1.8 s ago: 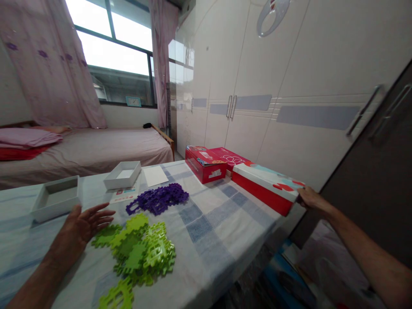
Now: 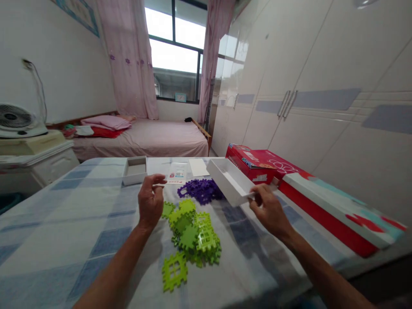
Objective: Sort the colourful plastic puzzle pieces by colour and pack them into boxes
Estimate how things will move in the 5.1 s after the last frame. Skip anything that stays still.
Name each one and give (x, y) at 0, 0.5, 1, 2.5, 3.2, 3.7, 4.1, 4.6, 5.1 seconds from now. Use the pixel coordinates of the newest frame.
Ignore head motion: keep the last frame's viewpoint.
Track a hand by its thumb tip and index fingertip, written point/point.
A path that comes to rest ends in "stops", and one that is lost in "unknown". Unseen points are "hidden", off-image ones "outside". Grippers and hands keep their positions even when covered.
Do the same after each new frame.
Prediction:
long white box: (230, 181) (300, 219) (295, 209) stops
bunch of purple puzzle pieces: (205, 189) (205, 189) hidden (203, 187) (223, 182) (290, 199) (293, 206) stops
bunch of purple puzzle pieces: hidden hidden hidden hidden (192, 190) (192, 190) (192, 190) (187, 189) (220, 194)
right hand: (252, 199)/(249, 194) (326, 234)/(319, 229) (299, 223)/(302, 229) (208, 195)/(210, 188) (228, 182)/(227, 180) (289, 190)/(289, 187) (256, 193)/(254, 185) (179, 193)/(181, 183) (214, 194)/(216, 186)

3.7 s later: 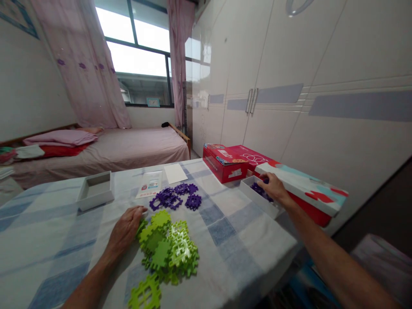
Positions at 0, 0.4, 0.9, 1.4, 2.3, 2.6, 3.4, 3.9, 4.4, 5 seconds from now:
bunch of purple puzzle pieces: (166, 200) (166, 200) (161, 199) (198, 198) (263, 190) (259, 187) hidden hidden hidden hidden
bunch of purple puzzle pieces: hidden hidden hidden hidden (206, 203) (206, 203) (206, 203) (208, 202) (200, 210) (198, 210)
right hand: (260, 180)/(260, 177) (229, 189)/(228, 182) (153, 206)/(155, 194) (191, 199)/(193, 190) (263, 180)/(264, 179) (254, 189)/(252, 188) (221, 197)/(221, 183) (206, 192)/(209, 182) (200, 210)/(194, 200) (199, 209)/(194, 195)

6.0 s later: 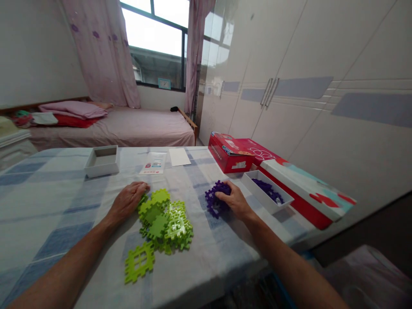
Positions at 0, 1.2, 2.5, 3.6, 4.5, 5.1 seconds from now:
bunch of purple puzzle pieces: (218, 198) (266, 187) stops
right hand: (217, 193)/(218, 188) (273, 186)/(269, 181) (272, 189)/(261, 179) (283, 192)/(279, 189) (176, 169)/(174, 163) (174, 163)/(185, 158)

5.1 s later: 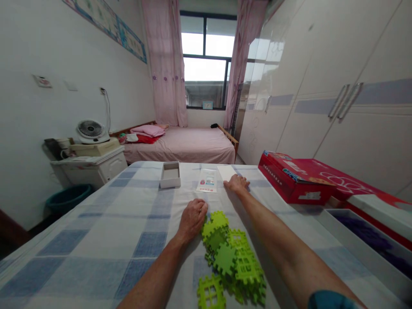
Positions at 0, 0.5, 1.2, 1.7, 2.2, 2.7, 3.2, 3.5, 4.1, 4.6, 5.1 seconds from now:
small white box with grey interior: (171, 175) (171, 175) (171, 175) (171, 175) (171, 175) (171, 175) (171, 175) (170, 175) (268, 212) (303, 243) (302, 240)
flat white lid: (227, 173) (271, 180) outside (406, 248) (404, 246) (408, 257) stops
left hand: (207, 205)/(210, 211) (209, 205)/(209, 210) (210, 206)/(208, 209) (209, 207)/(208, 209) (210, 207)/(208, 210) (209, 206)/(208, 209) (190, 198)/(192, 194) (169, 187)/(173, 179) (262, 226)/(263, 226) (284, 246)/(286, 232) (206, 207)/(207, 211)
right hand: (226, 183)/(236, 178) (294, 186)/(286, 177) outside (396, 266)/(411, 254) (385, 253)/(408, 250) (381, 252)/(402, 246) (318, 250)/(311, 233) (317, 250)/(308, 237) (327, 248)/(315, 236) (330, 248)/(318, 236) (275, 260)/(265, 247)

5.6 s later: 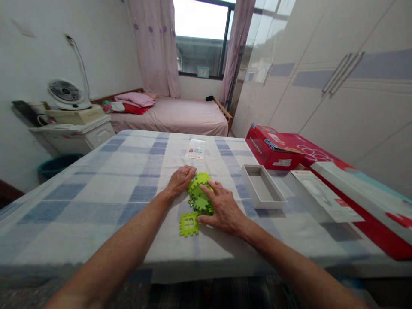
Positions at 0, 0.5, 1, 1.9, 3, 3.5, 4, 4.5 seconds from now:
bunch of green puzzle pieces: (211, 201) (219, 192) (261, 184) (262, 189) (262, 189) hidden hidden hidden
bunch of green puzzle pieces: (200, 190) (200, 190) (200, 190) (203, 184) (262, 163) (270, 184) (267, 186) (263, 189)
left hand: (195, 169)/(197, 176) (194, 168)/(196, 176) (194, 168)/(197, 175) (192, 166)/(196, 171) (183, 156)/(192, 164) stops
right hand: (198, 219)/(201, 187) (223, 191)/(216, 180) (261, 176)/(264, 166) (195, 197)/(200, 177) (252, 162)/(262, 159) (265, 179)/(267, 177) (238, 170)/(238, 163) (201, 181)/(202, 176)

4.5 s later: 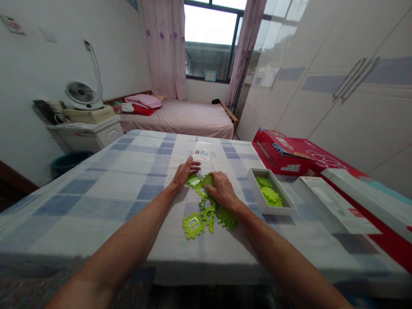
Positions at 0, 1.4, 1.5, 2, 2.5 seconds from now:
bunch of green puzzle pieces: (203, 184) (206, 178) (230, 167) (269, 186) (269, 188)
right hand: (207, 183)/(208, 178) (212, 179)/(209, 172) (232, 170)/(231, 161) (274, 181)/(269, 175) (273, 189)/(270, 185)

